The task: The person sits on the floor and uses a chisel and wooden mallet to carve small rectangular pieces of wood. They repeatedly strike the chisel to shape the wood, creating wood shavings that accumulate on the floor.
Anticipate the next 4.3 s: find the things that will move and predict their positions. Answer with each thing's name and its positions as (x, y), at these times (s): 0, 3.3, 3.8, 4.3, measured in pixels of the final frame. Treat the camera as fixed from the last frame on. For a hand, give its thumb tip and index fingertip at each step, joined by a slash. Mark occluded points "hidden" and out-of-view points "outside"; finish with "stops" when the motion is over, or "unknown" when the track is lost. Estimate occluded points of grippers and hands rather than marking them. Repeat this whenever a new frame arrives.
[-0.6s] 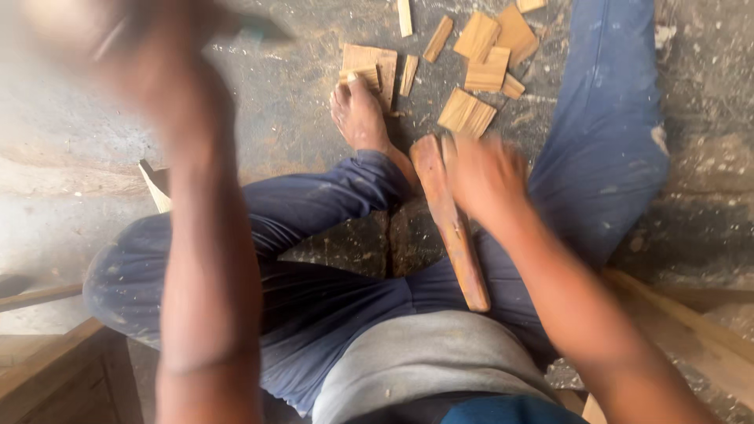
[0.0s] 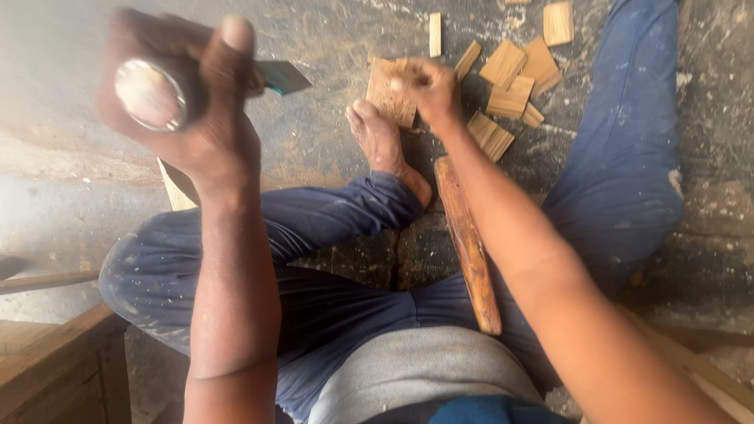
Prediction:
wooden mallet: (468, 245) (463, 231) (516, 204) (562, 137)
right hand: (393, 86)/(397, 72) (447, 246)/(464, 185) (517, 214)/(515, 158) (524, 162)/(562, 79)

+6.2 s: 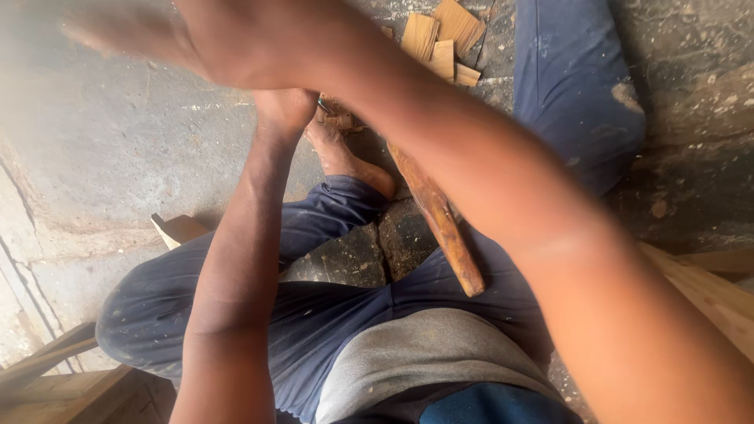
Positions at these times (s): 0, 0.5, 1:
left hand: (322, 56)/(307, 29) (312, 76)/(300, 54) (314, 78)/(306, 55)
right hand: (193, 69)/(225, 28) (186, 117)/(253, 95) (189, 110)/(250, 91)

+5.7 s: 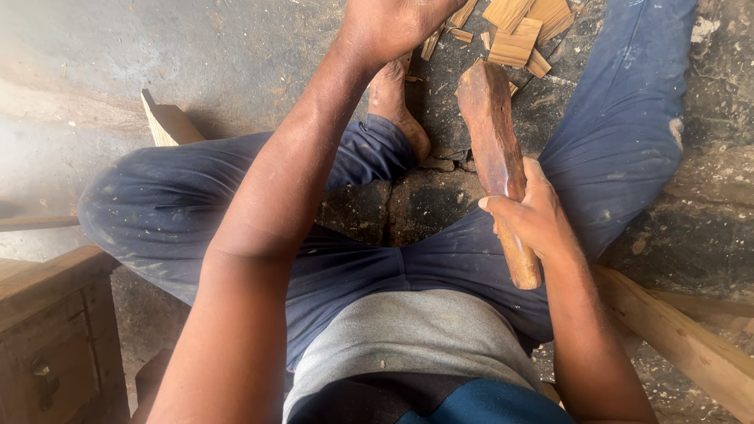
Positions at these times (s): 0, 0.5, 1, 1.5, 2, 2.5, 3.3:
metal-capped chisel: hidden hidden outside (206, 14) (190, 24) (223, 35) (224, 29)
wooden mallet: (500, 171) (660, 164) (509, 191) (451, 209) stops
thin wood strip: hidden hidden hidden (421, 20) (478, 29) (531, 96) (537, 105)
thin wood strip: hidden hidden hidden hidden (485, 22) (543, 82) hidden
right hand: (487, 201)/(503, 168) (571, 172)/(641, 113) (487, 205)/(524, 149) (428, 15)/outside (485, 6)/(474, 4) (521, 94)/(528, 68) (540, 105)/(550, 95)

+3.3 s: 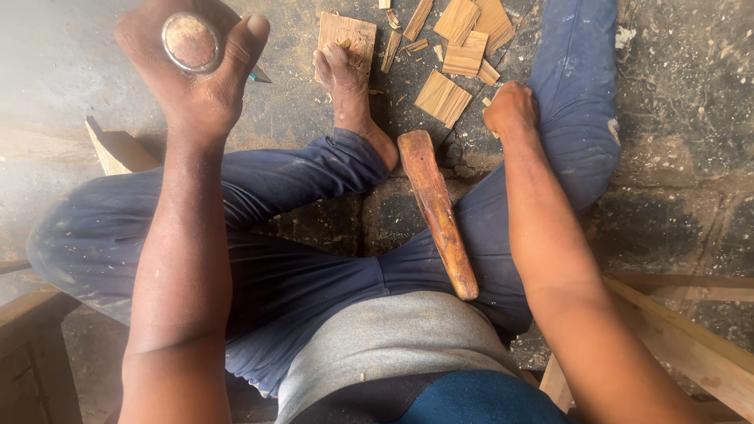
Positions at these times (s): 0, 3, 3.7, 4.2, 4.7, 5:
metal-capped chisel: (203, 49) hidden hidden (248, 34) (204, 37) (175, 25)
wooden mallet: (437, 212) (578, 120) (492, 158) (444, 202) stops
thin wood strip: hidden hidden (391, 68) (391, 68) (389, 64) (475, 87)
right hand: (492, 113)/(499, 104) (519, 147)/(568, 60) (468, 182)/(494, 107) (399, 92)/(403, 90) (396, 76)/(401, 75) (468, 86)/(474, 78)

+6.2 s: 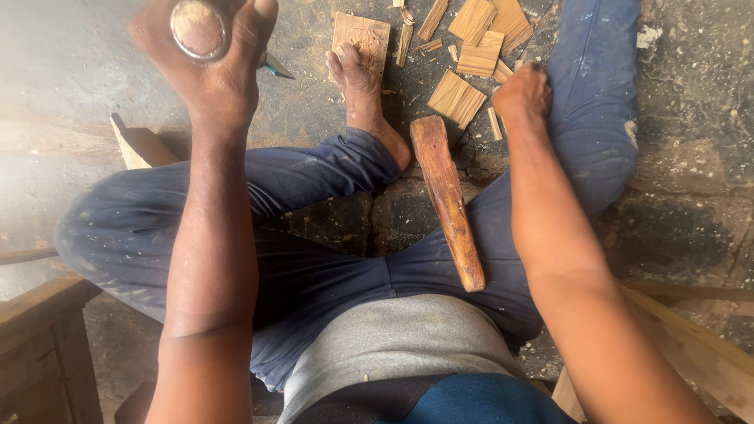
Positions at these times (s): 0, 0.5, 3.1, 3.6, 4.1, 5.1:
metal-capped chisel: (212, 38) (231, 51) hidden hidden (333, 8) (237, 59)
wooden mallet: (448, 200) (448, 200) (544, 137) (505, 93) (465, 204) (447, 195)
thin wood strip: (520, 67) (534, 78) stops
thin wood strip: hidden (364, 48) hidden hidden hidden (413, 52)
left hand: (264, 12)/(242, 13) (290, 25)/(255, 20) unknown
right hand: (508, 92)/(527, 74) (359, 50)/(356, 42) (517, 169)/(541, 84) (476, 140)/(501, 27) (446, 209)/(466, 164) (418, 51)/(415, 33)

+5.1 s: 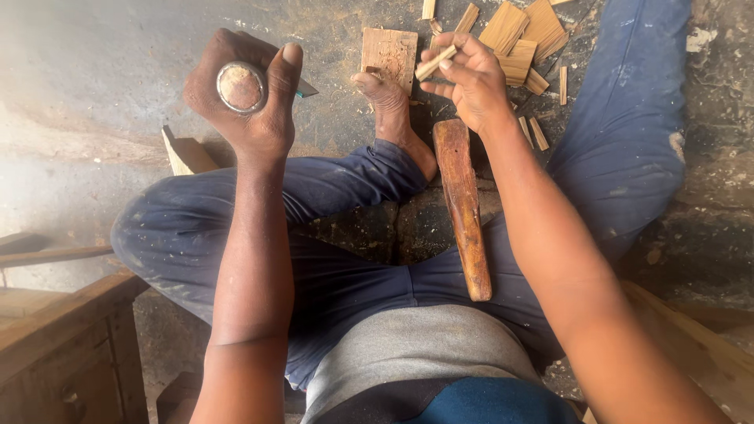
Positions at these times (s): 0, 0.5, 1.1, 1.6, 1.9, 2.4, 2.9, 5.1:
metal-capped chisel: (252, 87) (238, 91) (221, 93) (210, 88) (202, 89) (224, 91) (233, 95) hidden
thin wood strip: (436, 62) (451, 80) (398, 44) (400, 20) (412, 43) (409, 62) (403, 71) hidden
thin wood strip: hidden (376, 72) (373, 52) (340, 34) (340, 34) (340, 34) (340, 34) hidden
left hand: (291, 47)/(279, 65) (277, 49)/(262, 66) (254, 46)/(245, 67) (242, 42)/(235, 65) (238, 44)/(229, 68) (270, 48)/(254, 69) (274, 52)/(261, 73) unknown
right hand: (441, 62)/(438, 43) (435, 80)/(434, 58) (382, 48)/(379, 42) (380, 19)/(380, 2) (409, 46)/(404, 32) (405, 59)/(399, 52) (394, 71)/(393, 64) unknown

